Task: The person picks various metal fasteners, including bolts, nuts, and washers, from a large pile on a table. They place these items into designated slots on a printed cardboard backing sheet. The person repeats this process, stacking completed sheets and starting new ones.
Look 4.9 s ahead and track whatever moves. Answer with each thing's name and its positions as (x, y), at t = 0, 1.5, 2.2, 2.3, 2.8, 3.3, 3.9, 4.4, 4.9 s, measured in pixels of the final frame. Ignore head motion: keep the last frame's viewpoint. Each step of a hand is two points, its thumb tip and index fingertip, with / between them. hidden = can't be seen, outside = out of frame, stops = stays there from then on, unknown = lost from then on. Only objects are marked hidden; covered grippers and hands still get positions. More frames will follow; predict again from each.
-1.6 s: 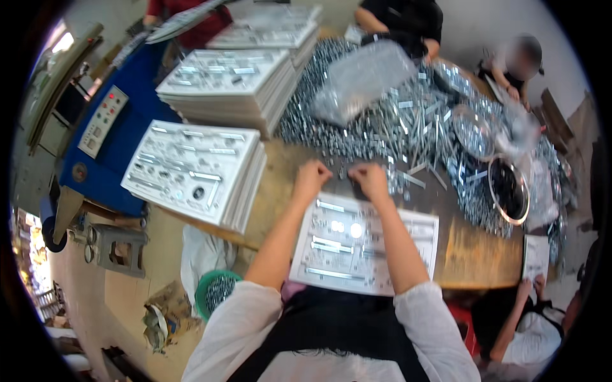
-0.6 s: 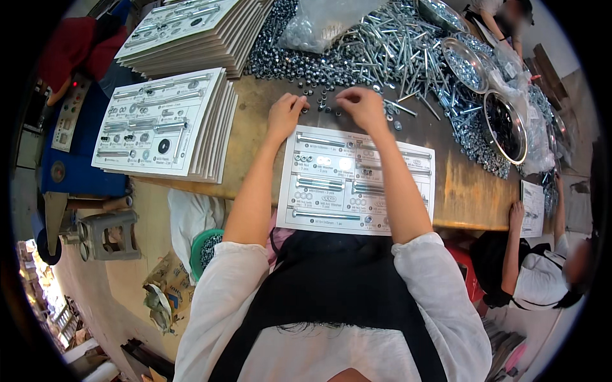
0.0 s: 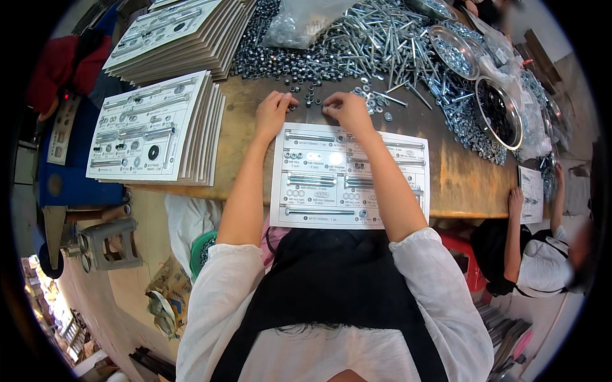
few steel nuts: (326, 109) (360, 142) (353, 195) stops
few steel nuts: hidden hidden hidden hidden (310, 102) (300, 110) (301, 192) stops
left hand: (289, 95)/(295, 102) (303, 146)/(302, 134) (300, 131)/(297, 131) (295, 102)/(290, 104) (277, 114)/(272, 110) (280, 193)/(283, 180) (287, 198)/(288, 187) (288, 196)/(286, 185) (364, 120)/(362, 115)
right hand: (327, 112)/(328, 105) (358, 148)/(360, 138) (366, 164)/(361, 158) (346, 119)/(338, 113) (314, 101)/(311, 99) (300, 111)/(304, 105) (301, 199)/(303, 190) (309, 187)/(308, 176) (384, 115)/(385, 111)

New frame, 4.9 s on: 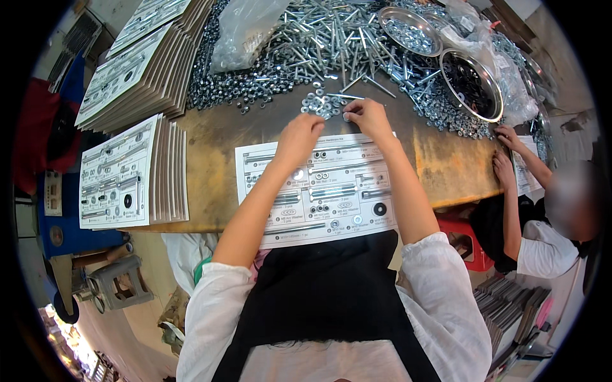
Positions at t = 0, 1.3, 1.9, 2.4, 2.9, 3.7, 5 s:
small bunch of silver washers: (330, 112) (345, 124) (341, 205) stops
small bunch of silver washers: hidden hidden hidden hidden (332, 110) (344, 113) (285, 214)
left hand: (323, 127)/(321, 122) (343, 131)/(341, 121) (344, 211)/(345, 200) (339, 119)/(336, 113) (334, 115)/(331, 108) (345, 114)/(343, 109) (288, 217)/(288, 208)
right hand: (347, 116)/(348, 112) (350, 125)/(347, 116) (380, 136)/(374, 127) (354, 112)/(355, 104) (351, 118)/(352, 113) (368, 110)/(364, 105) (374, 144)/(365, 136)

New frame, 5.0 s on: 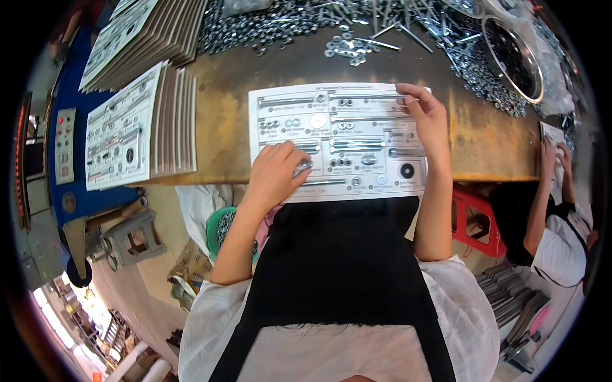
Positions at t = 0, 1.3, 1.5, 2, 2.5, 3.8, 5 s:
printed cardboard backing sheet: (338, 142) (338, 142) (338, 142) (338, 142) (346, 140) (145, 114) (107, 136)
small bunch of silver washers: hidden (364, 67) (394, 78) (408, 102) hidden hidden hidden
left hand: (306, 170)/(306, 160) (360, 72)/(357, 66) (393, 84)/(396, 74) (404, 108)/(409, 99) (246, 110)/(240, 106) (100, 181)/(95, 156) (68, 203)/(61, 196)
right hand: (408, 97)/(399, 87) (371, 73)/(372, 61) (397, 81)/(405, 77) (443, 115)/(441, 109) (439, 119)/(436, 110) (246, 32)/(241, 27) (263, 89)/(260, 82)

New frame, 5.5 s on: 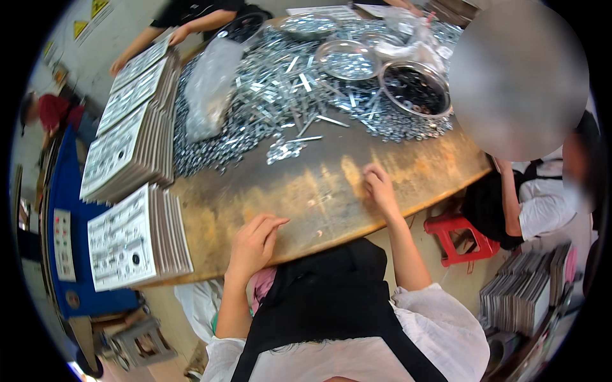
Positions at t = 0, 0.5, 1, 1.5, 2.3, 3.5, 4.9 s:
printed cardboard backing sheet: (497, 139) (497, 139) (497, 139) (497, 139) (497, 139) (450, 180) (302, 229)
handful of silver washers: hidden hidden (343, 67) (338, 69) (296, 104) (294, 151) (294, 151)
left hand: (274, 229)/(284, 221) (250, 238)/(255, 231) (249, 235)/(253, 228) (248, 239)/(252, 232) (240, 247)/(244, 240) (433, 217)/(434, 214) (233, 276)/(240, 282)
right hand: (365, 173)/(363, 174) (322, 79)/(329, 65) (328, 77)/(331, 68) (329, 75)/(334, 70) (289, 98)/(288, 102) (477, 225)/(477, 218) (390, 226)/(387, 219)

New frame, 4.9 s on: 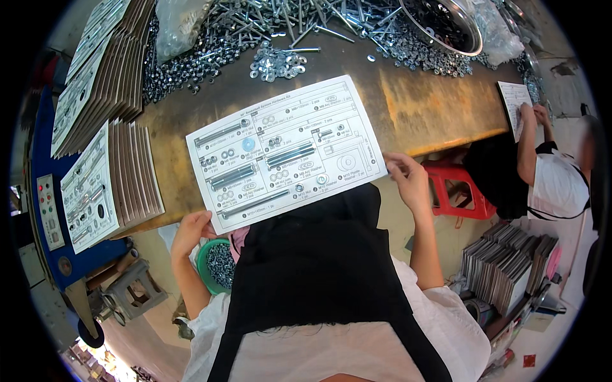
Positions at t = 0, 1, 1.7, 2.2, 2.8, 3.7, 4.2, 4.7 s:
long silver bolt: (302, 50) (305, 32) (308, 116) (307, 124) stops
long silver bolt: hidden hidden hidden hidden (287, 34) (302, 98) (303, 97) (309, 98)
left hand: (207, 211)/(215, 217) (306, 42)/(302, 39) (291, 123)/(298, 114) (293, 131)/(298, 123) (294, 35)/(294, 39) (278, 113)/(284, 105) (283, 115)/(287, 107) (282, 116)/(284, 104)
right hand: (390, 163)/(387, 154) (365, 43)/(359, 39) (326, 120)/(319, 113) (326, 119)/(317, 112) (307, 44)/(312, 42) (327, 99)/(322, 94) (326, 101)/(320, 96) (358, 60)/(354, 48)

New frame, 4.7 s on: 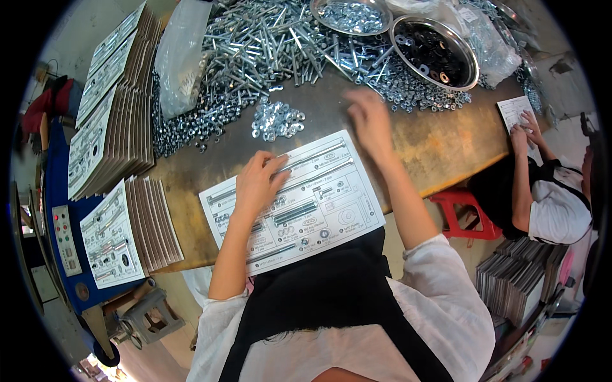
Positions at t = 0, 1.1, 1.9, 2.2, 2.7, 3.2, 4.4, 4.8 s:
large black washer: hidden hidden hidden hidden (428, 58) (320, 177) (347, 213) (342, 221)
left hand: (285, 173)/(286, 161) (339, 208)/(339, 197) (317, 193)/(318, 189) (288, 200)/(289, 195) (297, 205)/(300, 199) (293, 182)/(296, 164) (246, 194)/(265, 191) (192, 157)/(192, 148)
right hand: (354, 110)/(349, 98) (363, 209)/(365, 202) (421, 70)/(425, 64) (424, 62)/(426, 56) (418, 57)/(424, 61) (313, 160)/(308, 158) (352, 212)/(354, 206) (329, 187)/(329, 182)

